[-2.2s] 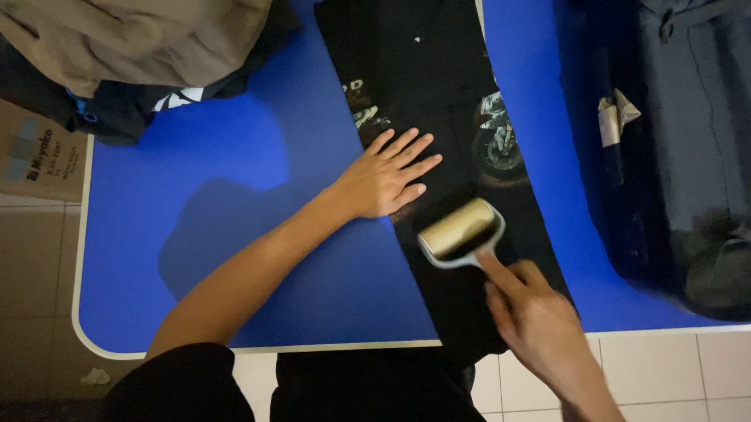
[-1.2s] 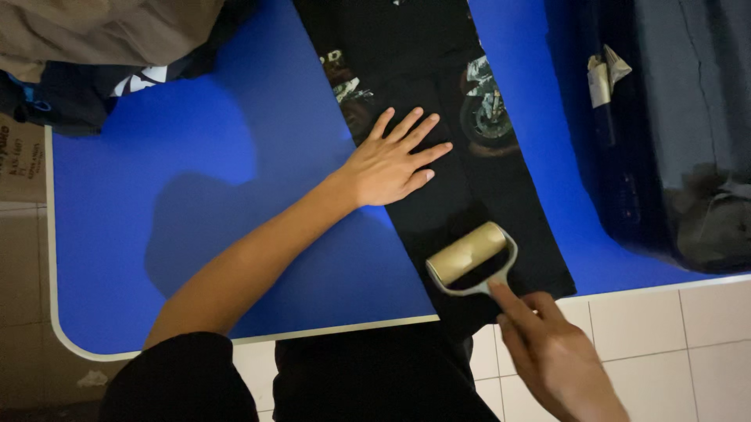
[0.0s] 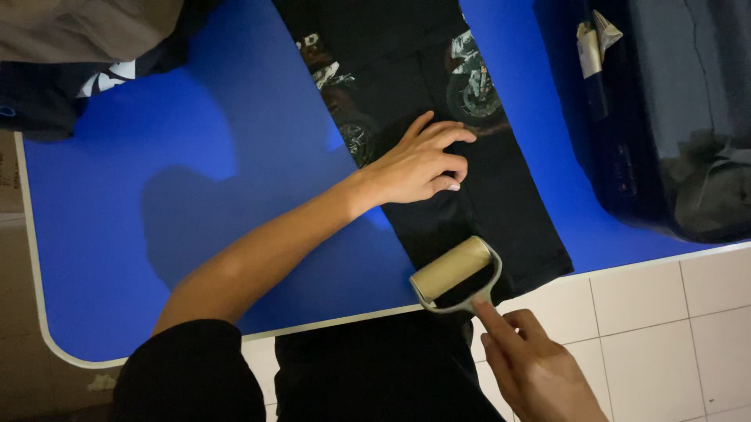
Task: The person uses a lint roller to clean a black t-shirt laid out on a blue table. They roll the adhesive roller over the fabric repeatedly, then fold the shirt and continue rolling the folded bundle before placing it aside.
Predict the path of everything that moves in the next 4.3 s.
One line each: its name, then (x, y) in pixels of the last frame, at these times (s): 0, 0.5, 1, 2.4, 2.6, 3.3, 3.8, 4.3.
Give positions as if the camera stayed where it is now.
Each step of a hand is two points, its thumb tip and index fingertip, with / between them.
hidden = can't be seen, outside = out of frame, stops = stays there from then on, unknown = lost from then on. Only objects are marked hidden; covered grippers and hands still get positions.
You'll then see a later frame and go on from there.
grey lint roller: (458, 278) (458, 277) (437, 242) (403, 169) (430, 214) (465, 118) (496, 78) (492, 80)
left hand: (454, 190)/(453, 185) (459, 178)/(463, 151) (401, 176)/(420, 145) (383, 129)/(397, 94) (383, 129)/(397, 94) (381, 132)/(396, 95) stops
right hand: (486, 341)/(476, 292) (486, 338)/(480, 295) (467, 303)/(458, 258) (431, 223)/(426, 186) (461, 272)/(456, 232) (492, 166)/(503, 131) (506, 126)/(523, 98) (458, 242)/(466, 208)

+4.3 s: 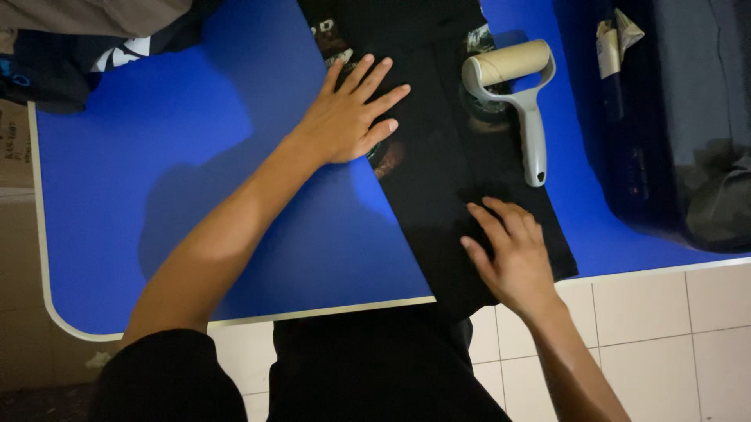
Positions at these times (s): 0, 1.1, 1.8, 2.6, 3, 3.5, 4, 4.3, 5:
left hand: (394, 126)/(404, 89) (420, 178)/(435, 138) (425, 187)/(444, 148) (434, 195)/(459, 169) (448, 178)/(449, 175) (442, 173)/(449, 161) (420, 191)/(439, 152) (416, 193)/(438, 153) (406, 231)/(433, 160)
right hand: (466, 240)/(475, 206) (426, 300)/(420, 282) (467, 281)/(466, 268) (488, 269)/(498, 258) (483, 273)/(491, 264) (482, 274)/(483, 259) (486, 277)/(485, 268) (482, 274)/(484, 262) (436, 264)/(456, 206)

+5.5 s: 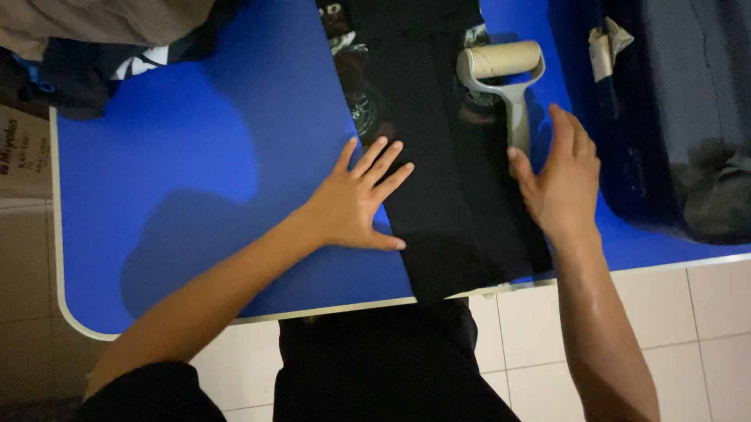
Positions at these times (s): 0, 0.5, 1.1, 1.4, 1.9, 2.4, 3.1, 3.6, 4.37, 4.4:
grey lint roller: (507, 80) (491, 125) (500, 226) (465, 196) (487, 233) (444, 238) (445, 251) (433, 256) (476, 238) (473, 235)
left hand: (400, 246)/(409, 167) (410, 244)/(410, 163) (409, 250)/(412, 164) (426, 156)/(433, 109) (422, 172)/(434, 116) (396, 216)/(413, 153) (402, 223)/(418, 161) (403, 226)/(413, 163) (420, 277)/(412, 195) (420, 278)/(410, 196)
right hand: (516, 153)/(558, 108) (539, 184)/(538, 143) (545, 288)/(542, 248) (509, 258)/(503, 220) (537, 298)/(532, 258) (490, 294)/(482, 258) (492, 306)/(481, 269) (482, 316)/(470, 278) (526, 293)/(517, 254) (523, 289)/(514, 251)

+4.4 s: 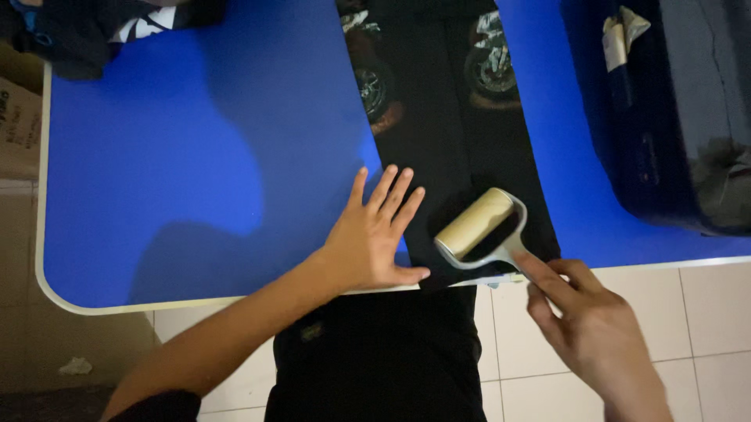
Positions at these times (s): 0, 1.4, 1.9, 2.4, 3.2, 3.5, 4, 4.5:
grey lint roller: (483, 232) (457, 184) (507, 182) (482, 129) (532, 165) (509, 154) (475, 64) (483, 86)
left hand: (424, 274)/(418, 190) (407, 334)/(430, 275) (436, 335)/(453, 269) (446, 340)/(473, 278) (477, 295)/(489, 236) (464, 296)/(488, 238) (465, 297)/(490, 239) (473, 290)/(496, 231)
right hand: (529, 288)/(522, 250) (510, 229)/(497, 197) (555, 240)/(550, 201) (519, 181)/(514, 146) (572, 223)/(570, 186) (544, 211)/(542, 174) (505, 111)/(504, 76) (516, 135)/(510, 99)

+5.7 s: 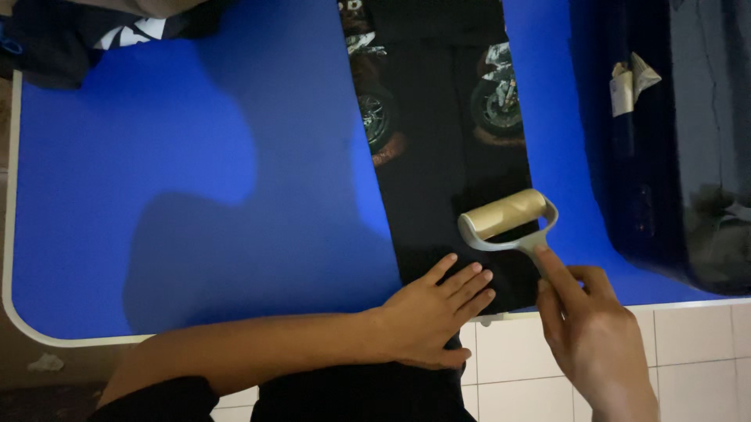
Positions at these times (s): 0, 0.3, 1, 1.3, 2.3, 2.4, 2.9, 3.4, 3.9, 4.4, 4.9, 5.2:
grey lint roller: (510, 223) (494, 175) (524, 238) (525, 242) (521, 229) (519, 224) (523, 230) (522, 218) (512, 199) (505, 185) (482, 119) (476, 98)
left hand: (467, 355)/(486, 289) (468, 355)/(486, 289) (461, 188)/(463, 190) (463, 187)/(465, 184) (473, 192)/(467, 183) (475, 189)/(468, 176) (466, 179)/(463, 177) (472, 175)/(467, 170) (443, 327)/(468, 289) (453, 326)/(476, 281) stops
right hand: (541, 283)/(540, 245) (524, 230)/(520, 193) (553, 304)/(553, 267) (555, 311)/(555, 271) (551, 291)/(551, 252) (548, 286)/(550, 248) (555, 293)/(555, 254) (549, 280)/(549, 242) (540, 250)/(540, 217) (531, 239)/(532, 203) (503, 169)/(504, 134) (503, 150)/(503, 113)

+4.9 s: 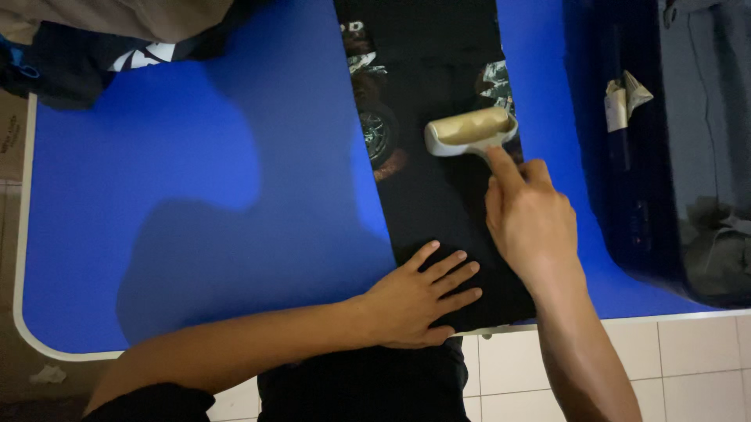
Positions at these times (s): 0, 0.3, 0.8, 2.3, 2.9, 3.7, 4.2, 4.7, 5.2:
grey lint roller: (473, 134) (467, 114) (474, 148) (525, 57) (509, 60) (498, 86) (520, 54) (518, 83) (557, 82)
left hand: (450, 335)/(474, 293) (453, 334)/(474, 291) (447, 332)/(471, 287) (462, 168)/(463, 127) (464, 168)/(464, 122) (469, 196)/(469, 145) (467, 196)/(472, 148) (430, 342)/(451, 297) (417, 351)/(443, 306)
right hand: (495, 181)/(494, 147) (494, 162)/(493, 128) (498, 197)/(495, 163) (542, 100)/(542, 68) (528, 103)/(526, 71) (521, 126)/(520, 96) (549, 104)/(555, 67) (553, 141)/(554, 106) (563, 136)/(578, 101)

